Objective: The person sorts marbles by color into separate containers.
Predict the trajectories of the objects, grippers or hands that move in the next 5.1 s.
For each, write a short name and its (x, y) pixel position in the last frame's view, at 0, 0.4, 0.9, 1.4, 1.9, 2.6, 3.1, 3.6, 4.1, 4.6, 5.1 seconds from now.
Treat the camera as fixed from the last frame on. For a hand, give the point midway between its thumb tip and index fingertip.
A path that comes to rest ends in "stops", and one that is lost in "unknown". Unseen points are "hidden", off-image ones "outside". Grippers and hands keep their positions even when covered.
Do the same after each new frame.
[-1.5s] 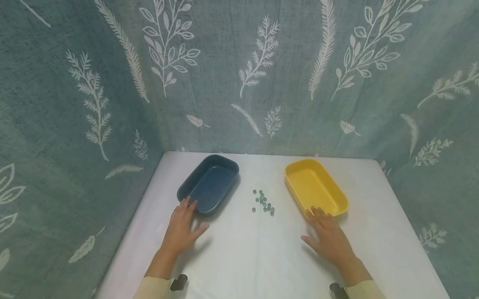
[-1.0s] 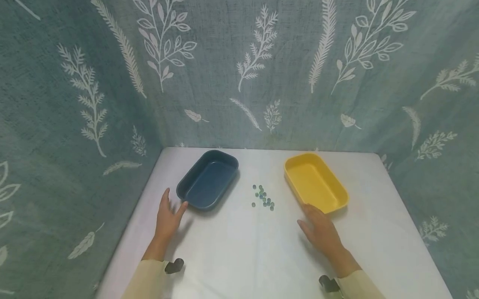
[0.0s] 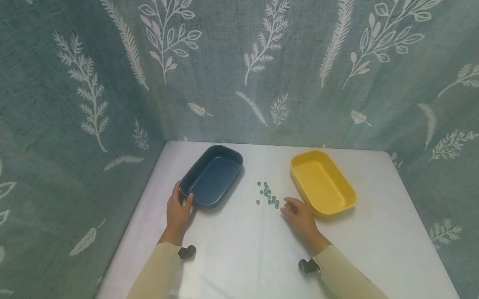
blue glass marble: (276, 206) (276, 206) (276, 206) (276, 206) (278, 206) (280, 207) (263, 193) (250, 186) (237, 181) (230, 181) (229, 181)
right hand: (276, 203) (270, 206) (269, 206) (270, 205) (270, 206) (272, 206) (257, 193) (244, 187) (231, 181) (224, 180) (223, 181)

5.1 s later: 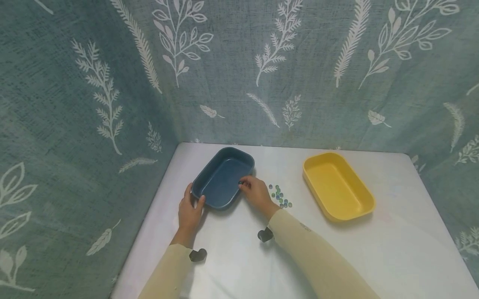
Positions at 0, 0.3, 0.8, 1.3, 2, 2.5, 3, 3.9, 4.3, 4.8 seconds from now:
right hand: (234, 183) (234, 183) (234, 183) (235, 185) (264, 194) (276, 193) (278, 195) (278, 198) (276, 198) (271, 194)

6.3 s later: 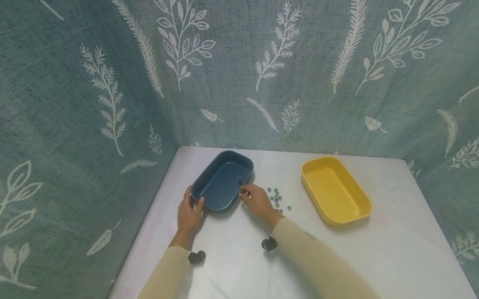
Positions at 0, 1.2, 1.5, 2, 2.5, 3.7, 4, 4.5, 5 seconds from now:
blue glass marble: (239, 192) (230, 197) (230, 197) (231, 197) hidden hidden hidden hidden hidden
blue glass marble: (281, 211) (281, 211) (281, 211) (281, 211) (281, 211) (281, 211) (280, 210) (280, 208) (269, 203)
right hand: (234, 191) (224, 196) (224, 197) (225, 197) (231, 199) (273, 200) (273, 208) (271, 208) (262, 201)

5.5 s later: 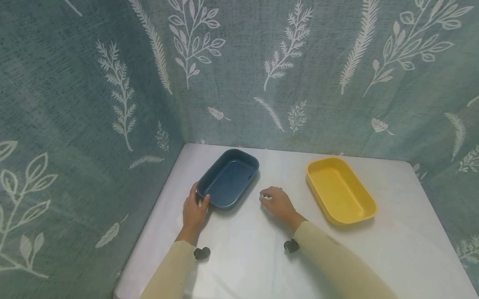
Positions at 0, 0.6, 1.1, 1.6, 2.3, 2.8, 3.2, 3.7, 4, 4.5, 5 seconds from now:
blue glass marble: (261, 196) (247, 197) (237, 199) (233, 201) (232, 201) (234, 202) hidden hidden hidden hidden hidden
right hand: (255, 195) (239, 195) (230, 199) (227, 200) (225, 201) (226, 203) (227, 204) (248, 197) (265, 193) (280, 194) (277, 197)

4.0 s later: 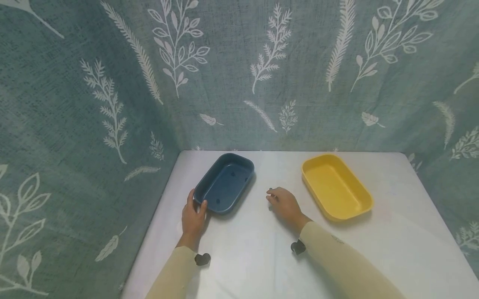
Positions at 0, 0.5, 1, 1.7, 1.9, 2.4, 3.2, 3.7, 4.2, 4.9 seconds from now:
blue glass marble: (281, 198) (281, 198) (281, 198) (280, 196) (279, 195) (265, 195) (250, 194) (242, 197) (236, 201) (229, 205)
right hand: (261, 194) (275, 194) (273, 197) (274, 194) (271, 194) (259, 194) (243, 194) (235, 197) (229, 200) (223, 205)

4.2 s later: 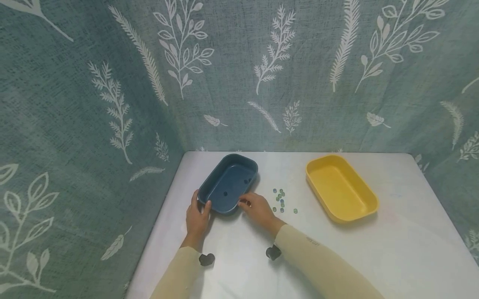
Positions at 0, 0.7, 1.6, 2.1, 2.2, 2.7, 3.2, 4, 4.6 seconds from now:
blue glass marble: (239, 201) (233, 206) (229, 207) (229, 208) (230, 208) hidden hidden hidden hidden
right hand: (233, 200) (227, 206) (223, 207) (223, 209) (223, 209) (225, 209) (245, 199) (268, 188) (270, 187)

